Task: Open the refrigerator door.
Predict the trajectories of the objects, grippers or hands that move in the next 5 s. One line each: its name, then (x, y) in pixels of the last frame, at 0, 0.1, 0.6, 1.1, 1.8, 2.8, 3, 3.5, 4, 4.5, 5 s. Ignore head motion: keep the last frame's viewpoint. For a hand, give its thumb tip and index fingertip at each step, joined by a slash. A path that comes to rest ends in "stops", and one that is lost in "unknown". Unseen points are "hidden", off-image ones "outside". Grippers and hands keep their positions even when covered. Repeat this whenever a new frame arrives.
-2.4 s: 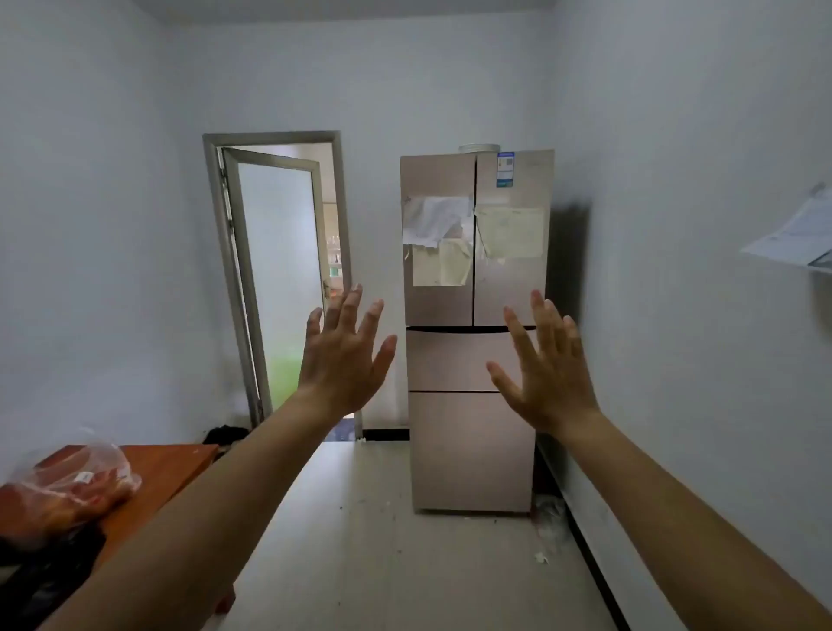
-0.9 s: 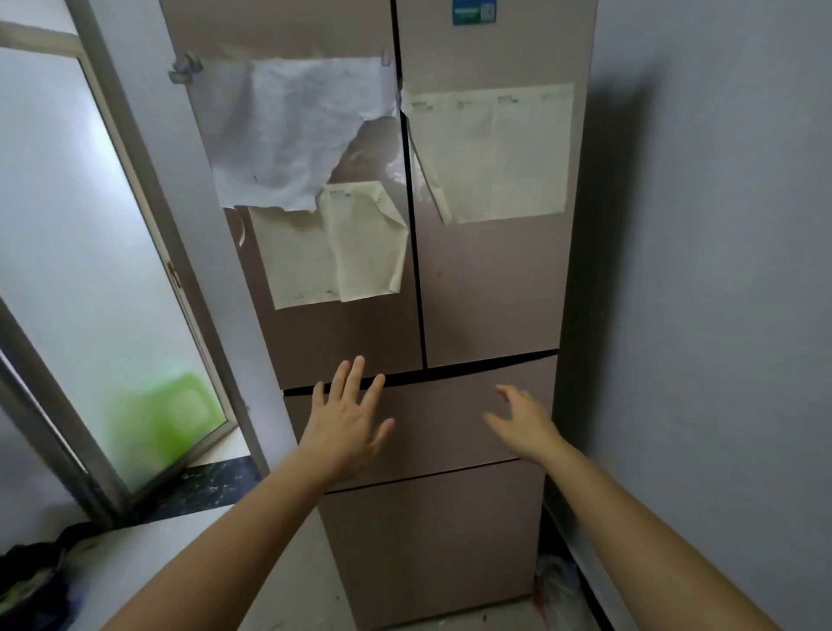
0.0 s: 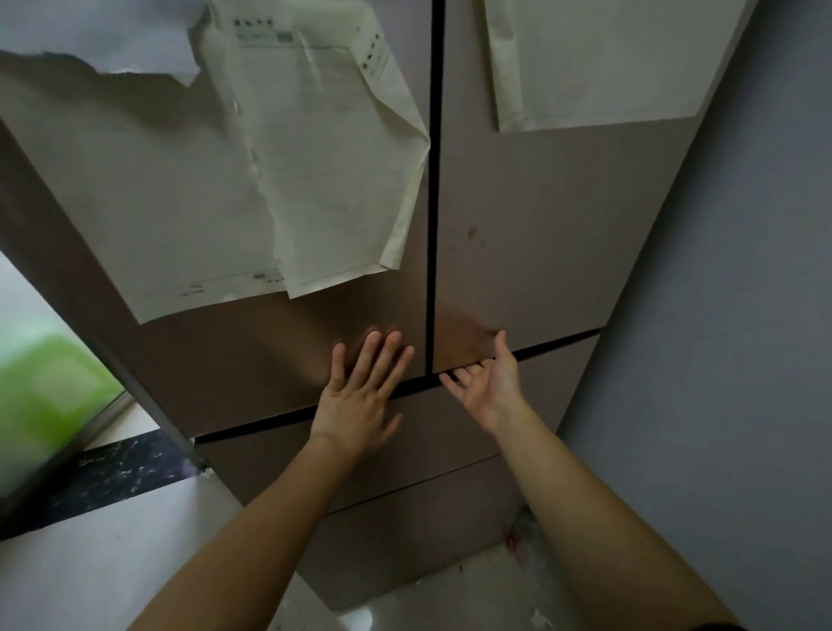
right upper refrigerator door: (553, 163) (558, 161) (669, 152) outside outside (710, 189) stops
left upper refrigerator door: (254, 195) (254, 195) (254, 195) (254, 195) (254, 195) (254, 195) (254, 195) (254, 195) (243, 139) (233, 132) (250, 157)
left hand: (401, 412)/(399, 341) (398, 412)/(399, 341) (576, 341)/(545, 299) (831, 352)/(783, 362) outside (316, 383)/(276, 330) (321, 389)/(278, 329) (343, 406)/(284, 328) (291, 347)/(317, 383) (291, 349)/(321, 358) (282, 367)/(330, 368)
right hand: (496, 330)/(465, 343) (503, 335)/(465, 346) (623, 390)/(585, 394) (831, 426)/(808, 408) (816, 411)/(803, 361) (424, 285)/(413, 289) (410, 286)/(407, 276) (415, 305)/(429, 269) (393, 216)/(413, 181) (394, 302)/(417, 244) (399, 363)/(435, 242)

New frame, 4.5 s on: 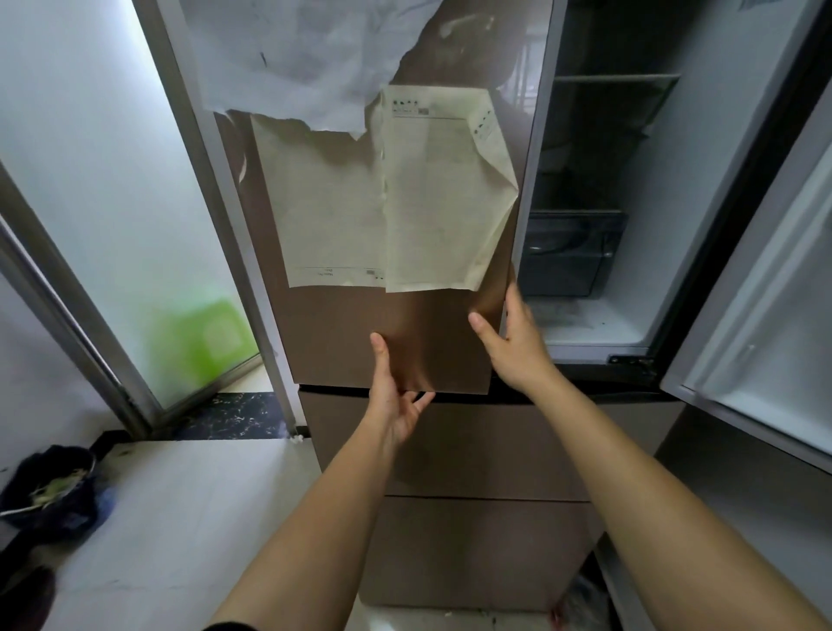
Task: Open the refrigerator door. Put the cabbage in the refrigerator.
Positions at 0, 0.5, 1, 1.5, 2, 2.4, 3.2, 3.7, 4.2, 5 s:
left upper refrigerator door: (377, 169) (372, 188) (361, 214) (167, 225) (111, 217) (79, 143) stops
left hand: (380, 333)/(402, 350) (370, 343)/(407, 360) (349, 383)/(389, 411) (167, 464)/(129, 442) (29, 418)/(40, 398) outside unknown
right hand: (468, 313)/(501, 270) (458, 361)/(516, 271) (499, 361)/(488, 322) (296, 481)/(305, 425) (149, 477)/(152, 424) (101, 497)/(119, 424) unknown

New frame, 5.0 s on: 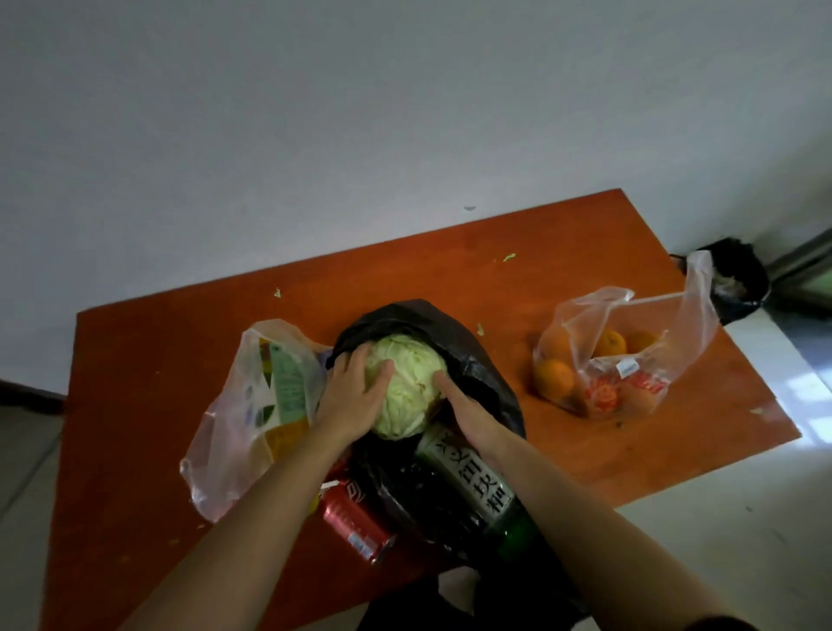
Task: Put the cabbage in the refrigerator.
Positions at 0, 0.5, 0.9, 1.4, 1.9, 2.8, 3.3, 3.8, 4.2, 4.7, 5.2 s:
green cabbage: (403, 385) (401, 392) (416, 395) (439, 419) outside hidden hidden hidden hidden hidden hidden
left hand: (392, 359)/(370, 340) (391, 353)/(360, 341) (398, 349)/(361, 337) (429, 394)/(369, 361) outside unknown
right hand: (433, 365)/(445, 384) (416, 351)/(420, 373) (437, 363)/(458, 376) (479, 387)/(468, 354) outside unknown

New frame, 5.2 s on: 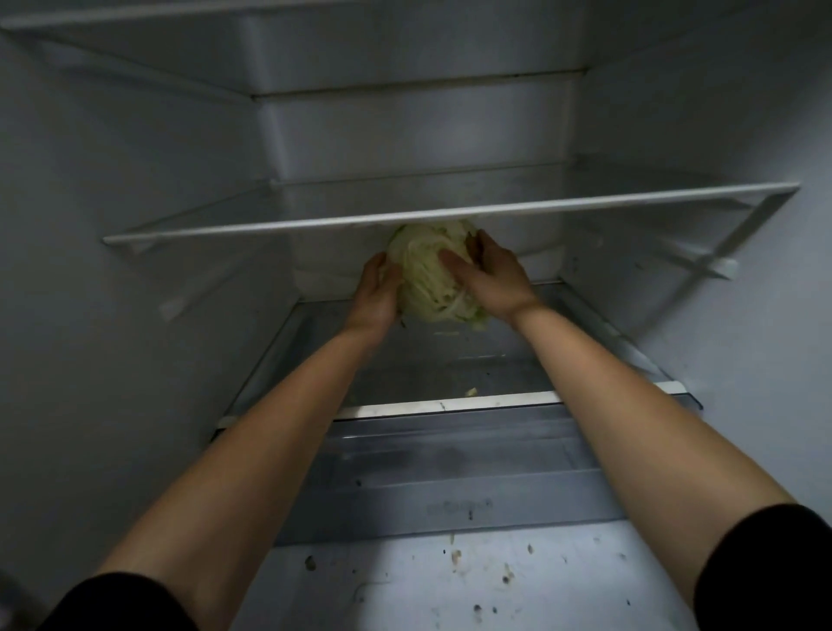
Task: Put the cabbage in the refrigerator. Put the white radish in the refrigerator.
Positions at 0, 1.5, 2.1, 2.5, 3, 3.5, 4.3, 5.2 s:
left hand: (398, 259)/(386, 252) (363, 433)/(322, 385) unknown
right hand: (437, 253)/(458, 237) (460, 392)/(479, 336) unknown

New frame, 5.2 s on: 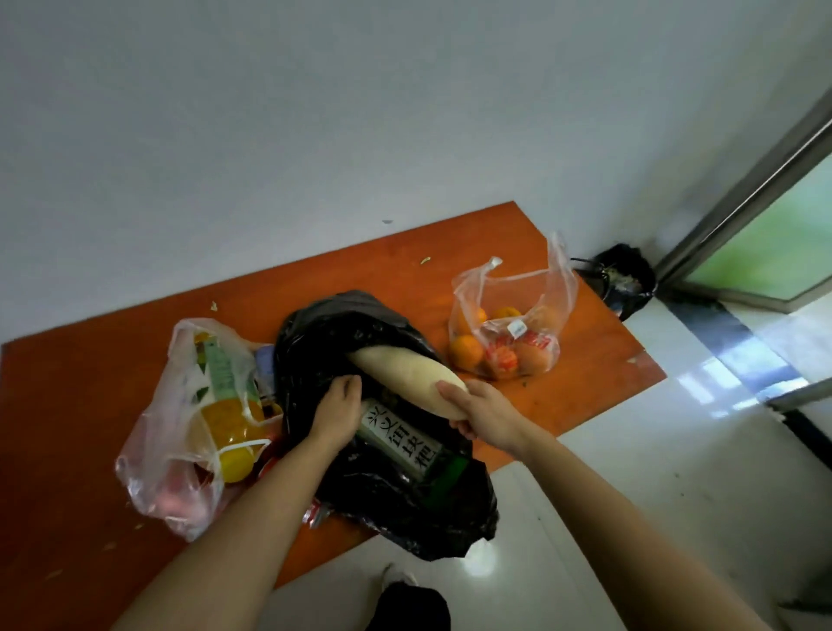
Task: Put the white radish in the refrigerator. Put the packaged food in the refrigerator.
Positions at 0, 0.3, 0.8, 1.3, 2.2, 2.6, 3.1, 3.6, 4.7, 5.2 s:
white radish: (410, 380) (504, 451) outside outside hidden hidden hidden hidden hidden hidden
left hand: (356, 376)/(351, 375) (412, 373)/(404, 382) (694, 493)/(582, 438) outside unknown
right hand: (436, 381)/(450, 409) (569, 485)/(546, 478) outside unknown

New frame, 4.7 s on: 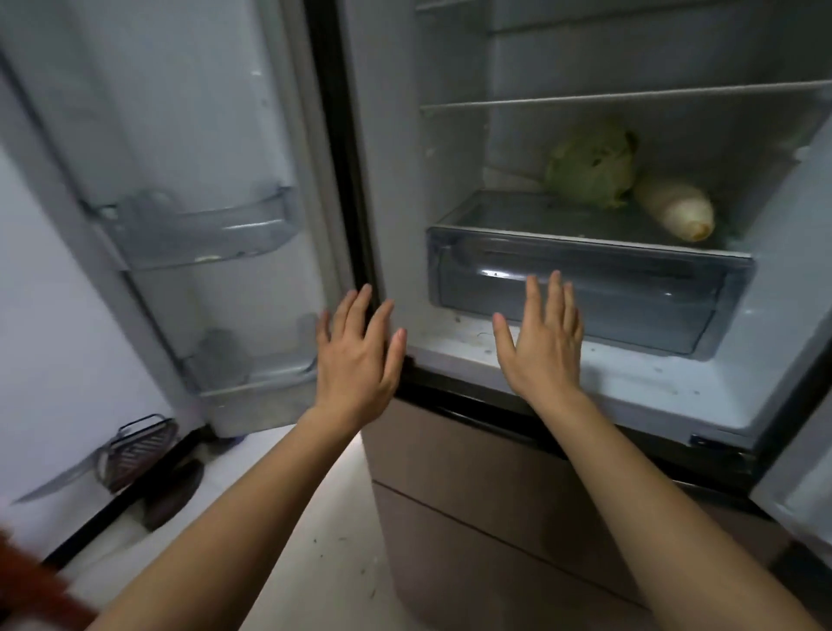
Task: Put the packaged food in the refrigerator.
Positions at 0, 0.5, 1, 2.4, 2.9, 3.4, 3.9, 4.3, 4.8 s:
green and white food packet: outside outside outside outside outside outside outside (247, 504) (620, 238)
left hand: (398, 331)/(385, 309) outside outside outside outside outside outside (194, 453)/(250, 396) (508, 243)/(523, 179)
right hand: (501, 313)/(536, 274) outside outside outside outside outside outside (242, 534)/(316, 513) (621, 277)/(703, 240)

